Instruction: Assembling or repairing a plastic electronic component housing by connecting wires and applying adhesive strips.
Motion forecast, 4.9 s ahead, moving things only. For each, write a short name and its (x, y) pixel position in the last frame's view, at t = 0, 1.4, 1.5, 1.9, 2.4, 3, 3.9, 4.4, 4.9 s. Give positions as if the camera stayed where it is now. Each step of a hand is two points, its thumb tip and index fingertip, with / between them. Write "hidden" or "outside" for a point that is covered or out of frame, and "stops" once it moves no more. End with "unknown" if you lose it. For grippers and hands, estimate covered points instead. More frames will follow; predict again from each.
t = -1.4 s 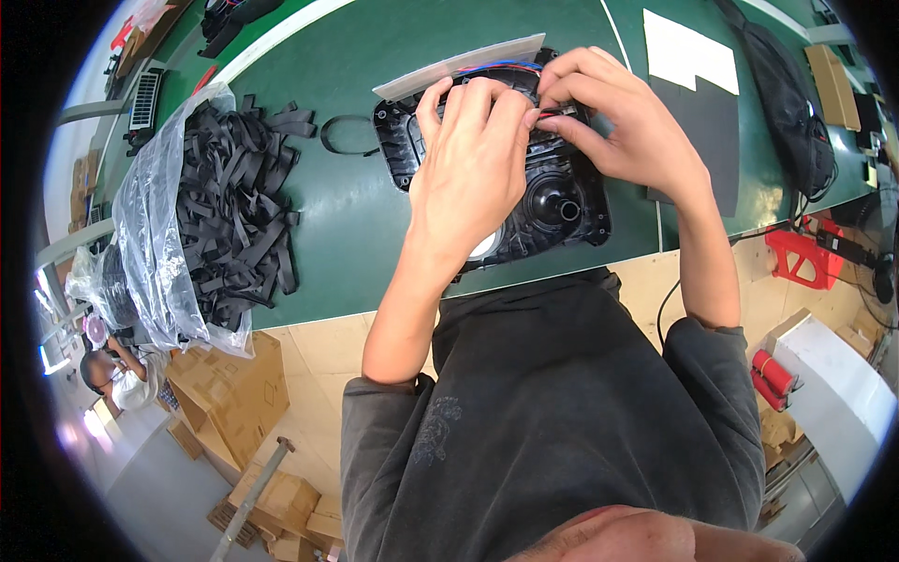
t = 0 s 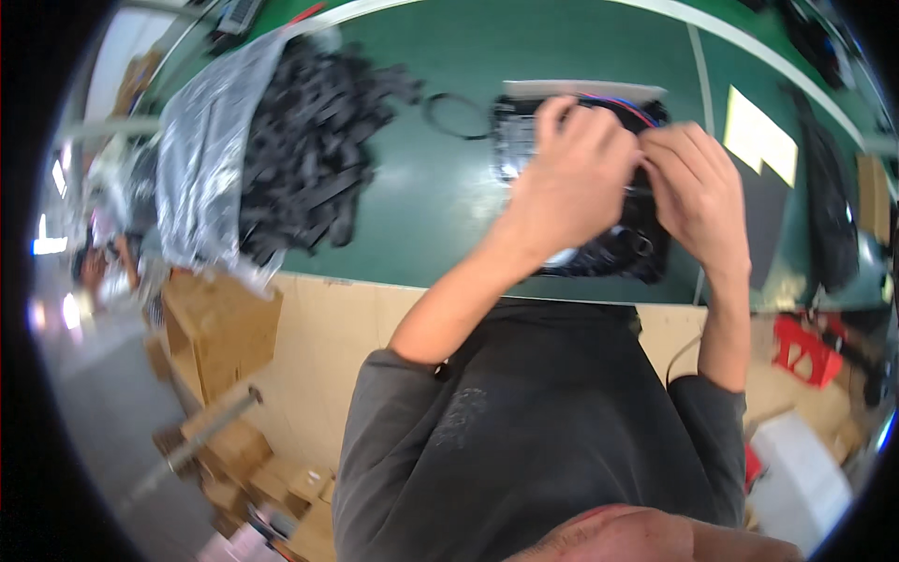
black fabric strap loop: (457, 115) (457, 115) (457, 115) (457, 115) (457, 115) (457, 115) (460, 114) (462, 113) (683, 101)
left hand: (622, 169)/(623, 158) (628, 174)/(635, 170) (625, 171)/(632, 168) (623, 155)/(630, 143) (603, 119)/(618, 107) (629, 121)/(623, 118) (570, 87)/(588, 61) (469, 141)/(463, 129) (632, 154)/(652, 144)
right hand: (654, 169)/(653, 151) (661, 172)/(665, 165) (661, 171)/(663, 164) (662, 157)/(662, 140) (657, 126)/(656, 119) (679, 120)/(681, 104) (653, 119)/(647, 89) (654, 110)/(651, 73) (688, 119)/(664, 78)

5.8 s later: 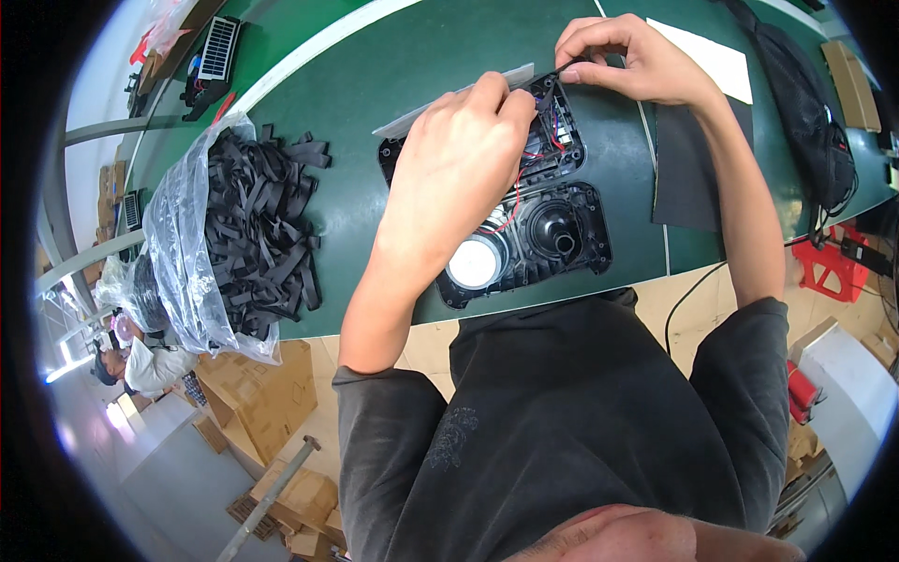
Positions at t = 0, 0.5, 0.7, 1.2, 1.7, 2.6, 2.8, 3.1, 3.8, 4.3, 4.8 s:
open black speaker housing with wires: (508, 194) (508, 194) (508, 194) (508, 194) (508, 194) (508, 194) (502, 182) (503, 175) (458, 158) (444, 108) outside
black fabric strap loop: (559, 70) (553, 76) (553, 81) (575, 79) (573, 79) (592, 65) (592, 64) (517, 32) (396, 39) (392, 15) hidden
left hand: (522, 121)/(514, 110) (520, 120)/(513, 108) (520, 121)/(514, 108) (524, 124)/(544, 89) (529, 133)/(544, 98) (492, 276)/(471, 185) (445, 313)/(432, 231) (487, 301)/(457, 256) (463, 264)/(448, 236) (463, 211)/(435, 188) outside
right hand: (567, 84)/(556, 67) (567, 78)/(558, 71) (565, 82)/(557, 75) (596, 78)/(584, 67) (590, 75)/(574, 61) (614, 60)/(595, 50) (614, 60)/(591, 44) outside outside outside (633, 539)/(686, 550)

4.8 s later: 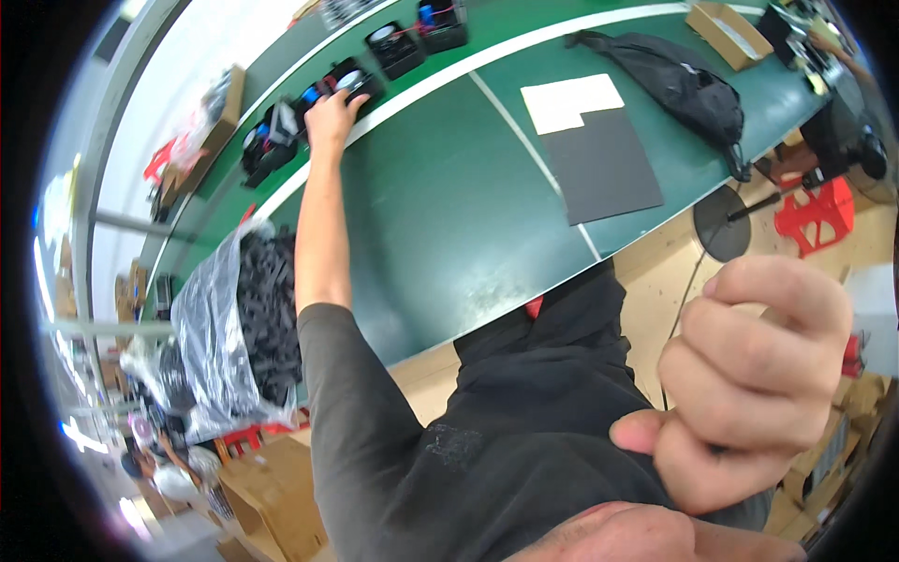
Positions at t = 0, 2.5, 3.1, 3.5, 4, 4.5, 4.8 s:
open black speaker housing with wires: (337, 90) (390, 31) stops
open black speaker housing with wires: (417, 34) (417, 34) (442, 19) (458, 12) (476, 3) (483, 88) (458, 237)
open black speaker housing with wires: hidden (662, 14) (677, 40) (674, 33) (668, 21) stops
left hand: (367, 95)/(346, 99) (668, 129)/(658, 112) outside (602, 219)/(638, 172) (451, 253)/(460, 229) (421, 257)/(427, 231) (462, 316)/(417, 231)
right hand: (600, 431)/(665, 412) (679, 13)/(690, 14) (695, 43)/(699, 44) (561, 12)/outside (479, 49)/(483, 25) (515, 174)/(495, 127) (535, 276)/(491, 248)

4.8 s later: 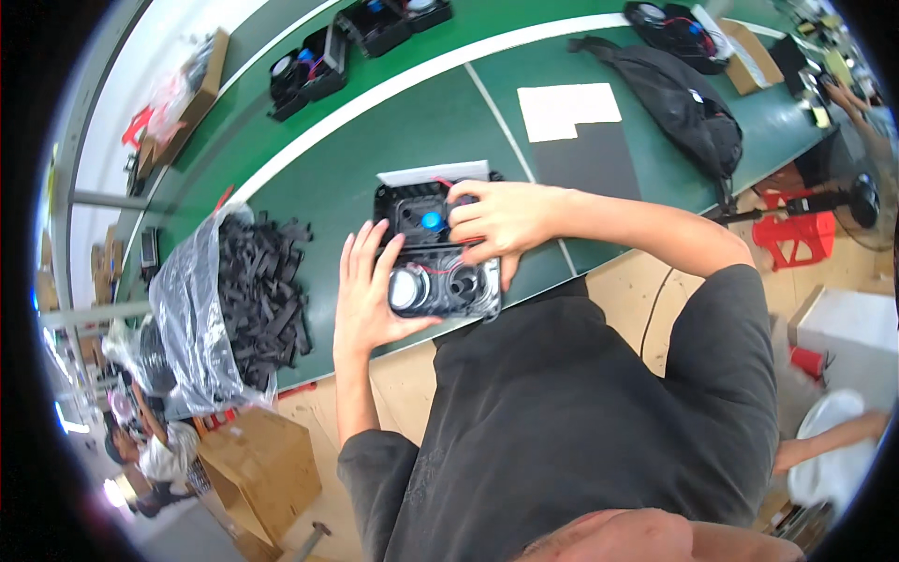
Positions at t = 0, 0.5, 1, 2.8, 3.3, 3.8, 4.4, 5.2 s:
small black adhesive foam strip: hidden hidden hidden hidden (593, 127) (593, 132) (558, 142) (452, 210)
left hand: (437, 315)/(398, 233) (472, 320)/(420, 254) (423, 186)/(417, 159) (472, 316)/(411, 231) (453, 212)/(445, 190) (468, 234)/(456, 218) (452, 214)/(446, 212) (451, 213)/(441, 211)
right hand: (509, 282)/(469, 254) (484, 218)/(470, 183) (464, 166)/(458, 156) (541, 133)/(530, 120) (595, 139)/(583, 122) (597, 142)/(586, 124) (566, 141)/(560, 131) (462, 215)/(456, 203)

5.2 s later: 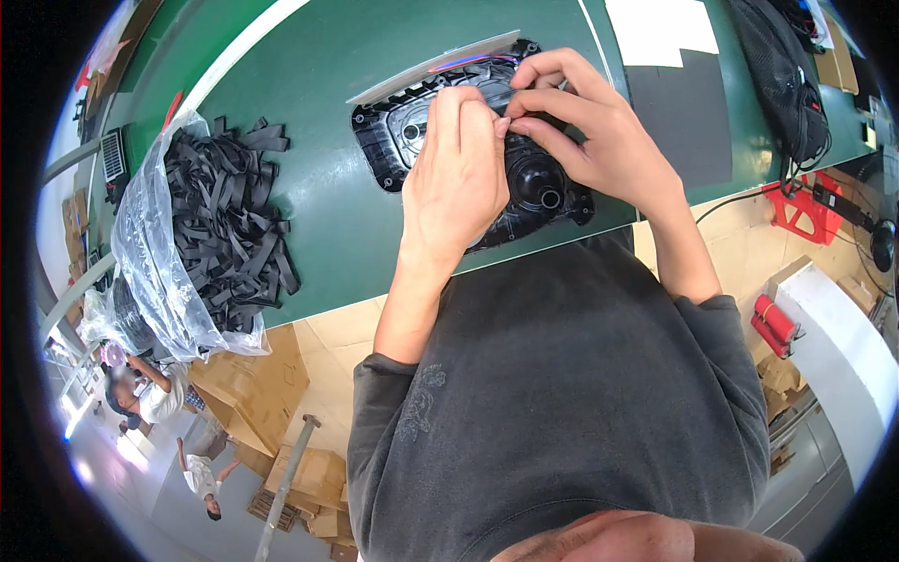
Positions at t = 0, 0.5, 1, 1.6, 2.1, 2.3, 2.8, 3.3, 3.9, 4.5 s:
black fabric strap loop: hidden hidden hidden hidden hidden hidden hidden (283, 158) (547, 57) (542, 37)
small black adhesive foam strip: (510, 121) (527, 135) (527, 121) (541, 109) (538, 113) (535, 113) hidden hidden hidden hidden
left hand: (504, 122)/(490, 117) (505, 125)/(498, 123) (518, 132)/(503, 128) (525, 123)/(528, 111) (525, 126)/(522, 117) (518, 129)/(521, 118) (430, 133)/(423, 122) (267, 140)/(263, 148) (562, 137)/(552, 93) (510, 83)/(503, 76)
right hand: (523, 129)/(518, 112) (530, 144)/(532, 126) (543, 124)/(540, 112) (561, 117)/(553, 100) (557, 117)/(554, 108) (559, 124)/(556, 115) (572, 112)/(560, 95) (576, 82)/(565, 57) (557, 29)/(550, 21) (556, 48)/(539, 26)

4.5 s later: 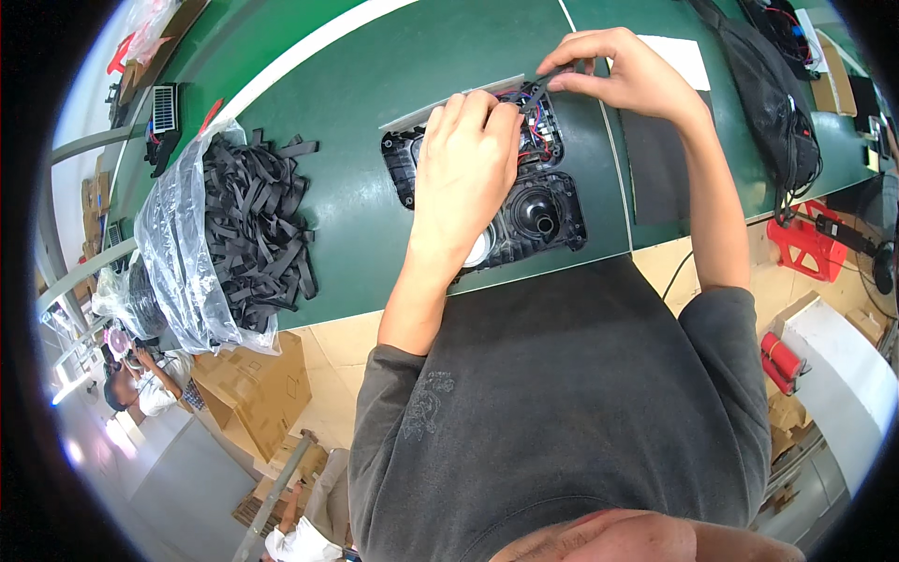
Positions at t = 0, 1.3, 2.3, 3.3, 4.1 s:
open black speaker housing with wires: (499, 180) (499, 180) (486, 187) (446, 150) outside
open black speaker housing with wires: hidden hidden outside outside (573, 77)
black fabric strap loop: (545, 81) (574, 78) (582, 79) (428, 21) outside
left hand: (516, 122)/(509, 116) (519, 134)/(550, 87) (476, 301)/(448, 228) (476, 245)/(436, 206) outside
right hand: (558, 91)/(543, 71) (590, 82)/(582, 72) outside outside (619, 196)/(614, 131)

